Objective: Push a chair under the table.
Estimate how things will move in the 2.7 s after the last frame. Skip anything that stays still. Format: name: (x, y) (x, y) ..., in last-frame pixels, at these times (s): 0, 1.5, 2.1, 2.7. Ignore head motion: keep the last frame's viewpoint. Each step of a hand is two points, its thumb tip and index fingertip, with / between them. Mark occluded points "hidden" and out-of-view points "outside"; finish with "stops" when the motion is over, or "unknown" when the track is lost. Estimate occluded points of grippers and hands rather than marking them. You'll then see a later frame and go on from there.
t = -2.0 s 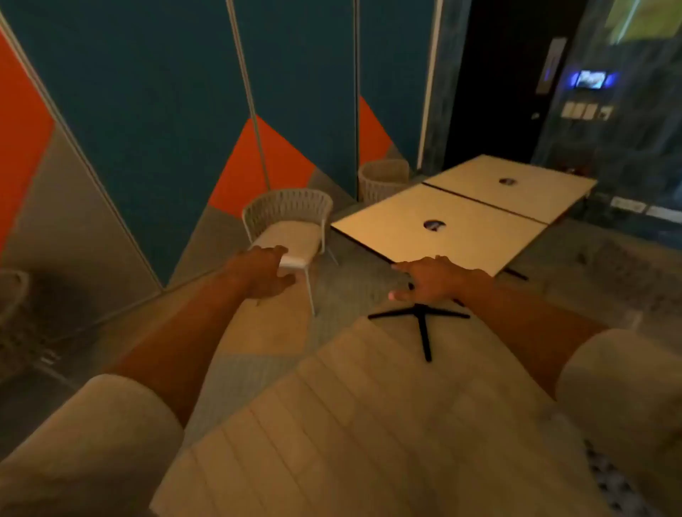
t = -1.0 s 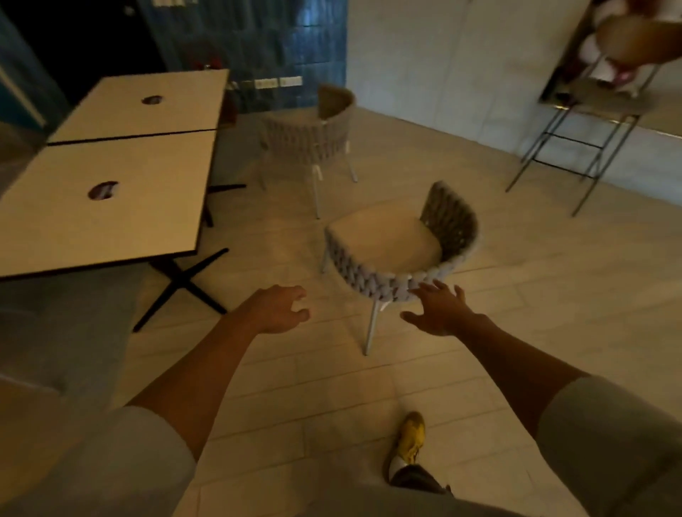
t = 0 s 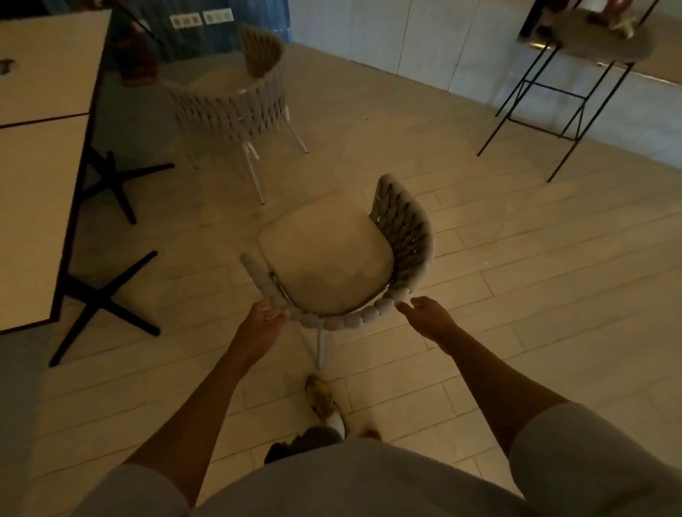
left hand: (292, 312)/(272, 304) (307, 293)/(288, 297) (281, 290)/(271, 307) (297, 283)/(272, 278)
right hand: (396, 300)/(413, 301) (407, 246)/(430, 251) (418, 252)/(432, 256) (419, 229)/(432, 231)

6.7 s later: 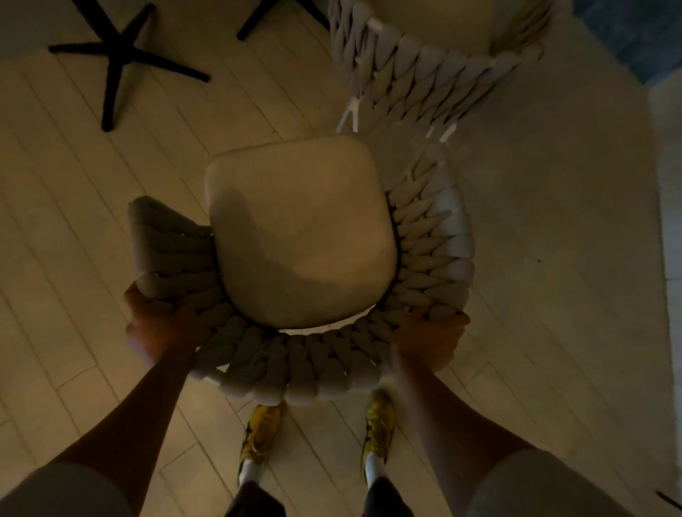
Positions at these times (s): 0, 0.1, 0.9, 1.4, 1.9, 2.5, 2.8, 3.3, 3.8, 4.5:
gray woven-back chair: hidden (308, 259) (322, 277) (318, 273) (313, 272) (295, 301) (274, 314) (250, 316) (236, 316) (233, 315)

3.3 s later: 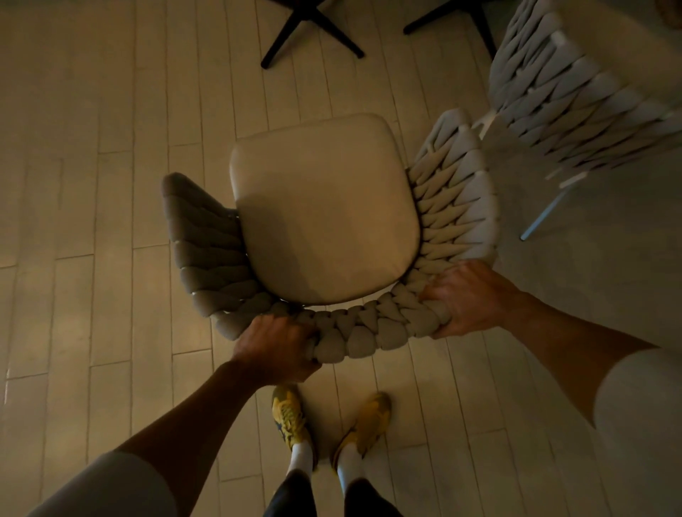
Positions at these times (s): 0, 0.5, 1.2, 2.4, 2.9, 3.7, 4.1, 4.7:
gray woven-back chair: (330, 235) (320, 228) (319, 225) (322, 192) (327, 159) (323, 108) (318, 81) (312, 57)
left hand: (322, 354)/(316, 332) (296, 343)/(297, 309) (302, 346)/(292, 308) (305, 302)/(295, 274) (308, 256)/(296, 241) (306, 198)/(297, 187) (301, 168)/(293, 158) (297, 137)/(290, 133)
right hand: (427, 331)/(428, 304) (392, 328)/(406, 300) (386, 335)/(402, 294) (383, 292)/(400, 259) (383, 255)/(397, 225) (379, 193)/(399, 172) (373, 162)/(390, 144) (367, 138)/(385, 121)

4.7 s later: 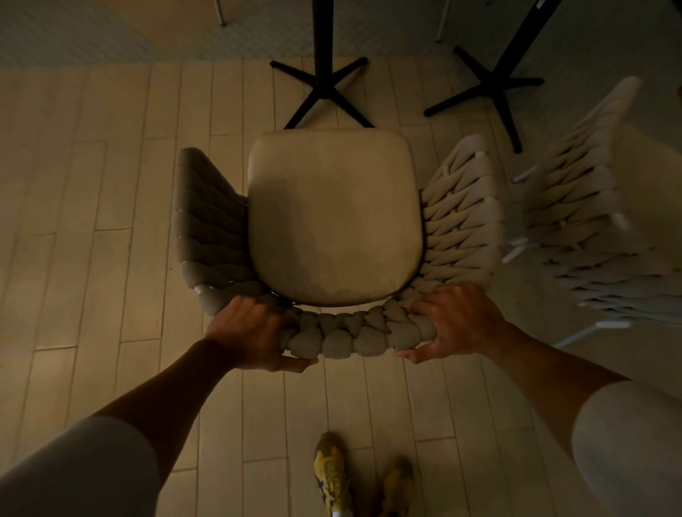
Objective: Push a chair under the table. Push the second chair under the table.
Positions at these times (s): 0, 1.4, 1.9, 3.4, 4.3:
gray woven-back chair: (337, 241) (329, 188) (327, 178) (308, 163) (301, 150)
left hand: (315, 358)/(305, 321) (317, 214)/(311, 200) (317, 185)/(311, 176) (285, 171)/(281, 157) (538, 122)/(551, 109)
right hand: (399, 352)/(419, 313) (392, 211)/(407, 189) (390, 185)/(404, 165) (362, 162)/(376, 143) (651, 219)/(669, 222)

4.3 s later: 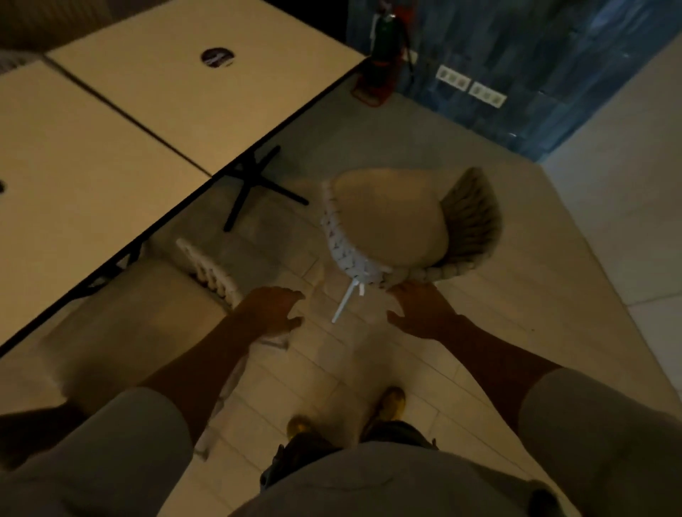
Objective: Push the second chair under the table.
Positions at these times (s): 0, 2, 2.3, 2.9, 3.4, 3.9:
gray woven-back chair: (400, 226) (391, 237) (391, 238) (393, 245) (387, 245) (379, 240)
left hand: (305, 316)/(305, 290) (351, 224)/(330, 223) (348, 220)/(331, 220) (351, 236)/(336, 236) (353, 247)/(338, 249) (354, 248)/(340, 251)
right hand: (388, 317)/(396, 299) (482, 231)/(506, 235) (480, 229)/(496, 237) (483, 230)/(498, 232) (479, 221)/(493, 220) (471, 207)/(486, 205)

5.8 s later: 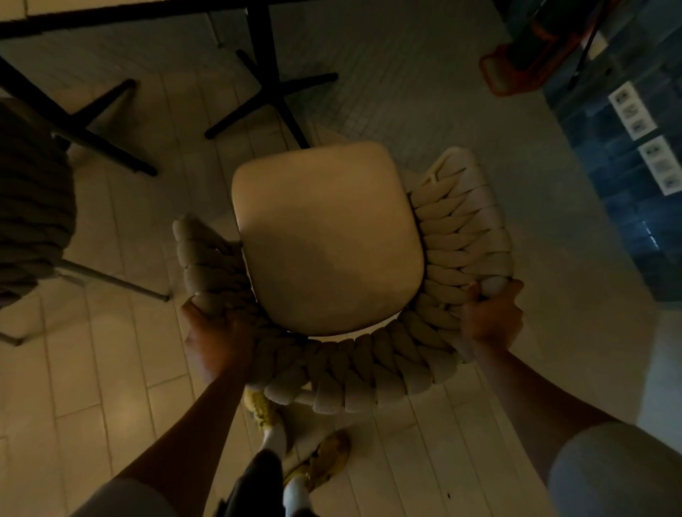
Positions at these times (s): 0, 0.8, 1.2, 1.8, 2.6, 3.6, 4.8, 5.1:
gray woven-back chair: (336, 267) (345, 263) (360, 286) (371, 304) (352, 263) (325, 198) (303, 142) (301, 122)
left hand: (227, 305)/(202, 302) (230, 302)/(201, 299) (245, 319)/(200, 300) (372, 385)/(349, 374) (364, 374)/(343, 342) (337, 297)/(320, 275) (311, 238)/(303, 220) (309, 217)/(301, 201)
right hand: (478, 284)/(509, 288) (480, 283)/(508, 289) (482, 287)/(515, 284) (444, 364)/(455, 332) (412, 364)/(413, 326) (381, 285)/(392, 257) (358, 224)/(375, 204) (355, 203)/(370, 186)

